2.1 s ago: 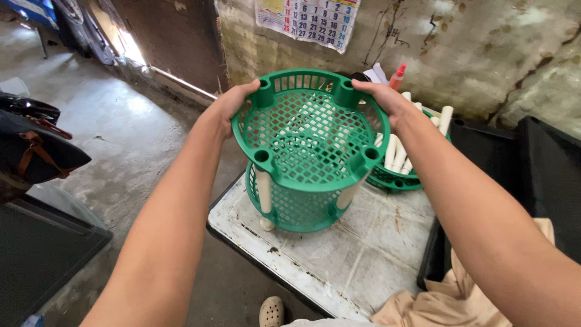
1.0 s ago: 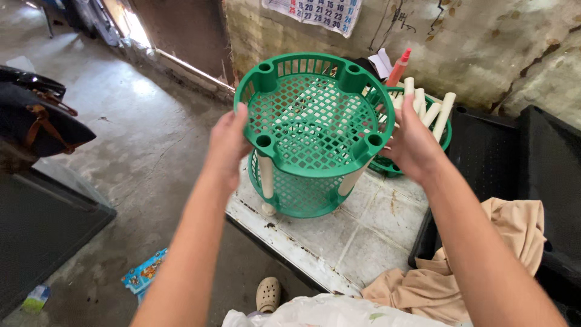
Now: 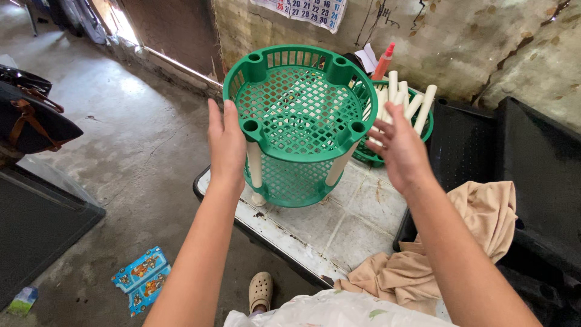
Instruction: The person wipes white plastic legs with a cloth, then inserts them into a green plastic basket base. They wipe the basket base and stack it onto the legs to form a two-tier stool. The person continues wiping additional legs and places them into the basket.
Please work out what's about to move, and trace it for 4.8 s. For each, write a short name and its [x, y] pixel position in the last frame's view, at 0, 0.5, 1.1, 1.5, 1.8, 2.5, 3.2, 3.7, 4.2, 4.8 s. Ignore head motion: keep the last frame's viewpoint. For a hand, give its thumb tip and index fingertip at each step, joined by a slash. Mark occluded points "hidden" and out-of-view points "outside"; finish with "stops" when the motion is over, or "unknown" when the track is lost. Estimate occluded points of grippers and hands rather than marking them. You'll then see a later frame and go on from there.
white plastic leg: [398, 113] [398, 113] [398, 113] [398, 113] [398, 113] [405, 119] [435, 137] [467, 200] [480, 199] [527, 223]
beige cloth: [434, 250] [434, 250] [434, 250] [434, 250] [434, 250] [434, 250] [440, 253] [449, 260] stops
left hand: [229, 101]/[216, 98] [306, 112]/[282, 84] [420, 163]/[432, 120] [402, 147]/[396, 127] [394, 147]/[383, 137] [389, 144]/[381, 128] [425, 164]/[413, 153] [456, 226]/[447, 208] [464, 229]/[462, 200] [501, 257]/[501, 235]
right hand: [398, 106]/[380, 104] [458, 120]/[431, 116] [512, 157]/[495, 149] [524, 174]/[509, 166] [514, 171]/[500, 167] [553, 201]/[541, 194] [485, 204]/[496, 209] [526, 222]/[510, 205] [499, 222]/[470, 218] [503, 191]/[493, 190]

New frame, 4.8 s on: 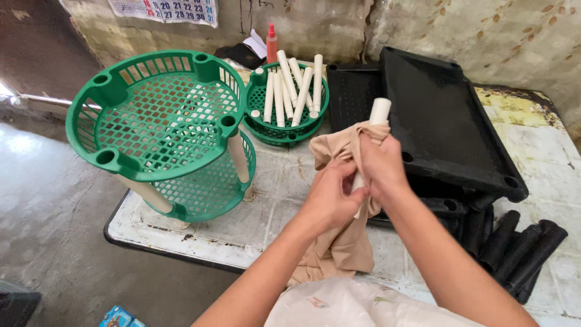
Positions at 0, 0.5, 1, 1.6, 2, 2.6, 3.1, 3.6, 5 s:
white plastic leg: [369, 154] [377, 177] [372, 155] [373, 153] [382, 152] [374, 142] [366, 148] [377, 155] [382, 152]
beige cloth: [343, 209] [351, 184] [356, 195] [332, 194] [359, 196] [351, 174] [350, 196] [354, 197] [350, 202]
left hand: [364, 190]/[363, 171] [330, 153]/[333, 153] [327, 152]/[329, 156] [336, 181]/[347, 178] [370, 180]/[381, 175] [362, 177]/[357, 174] [357, 156]/[367, 159] [358, 174]/[372, 179] [342, 165]/[362, 170]
right hand: [361, 131]/[356, 133] [393, 92]/[373, 99] [411, 110]/[389, 108] [422, 107]/[403, 106] [420, 110]/[408, 111] [408, 105]/[371, 115] [382, 116]/[367, 118] [405, 110]/[379, 113] [402, 108]/[390, 110]

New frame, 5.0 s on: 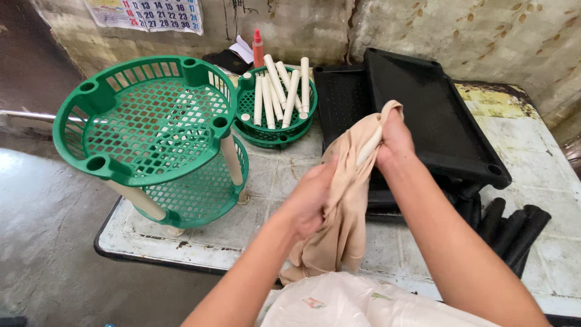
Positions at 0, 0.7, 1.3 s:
white plastic leg: [373, 141] [367, 148] [359, 154]
beige cloth: [345, 195] [346, 180] [341, 200]
left hand: [335, 159]/[354, 163] [339, 201]/[339, 199] [342, 164]/[351, 167]
right hand: [388, 103]/[377, 105] [399, 101]/[381, 103] [387, 117]/[379, 111]

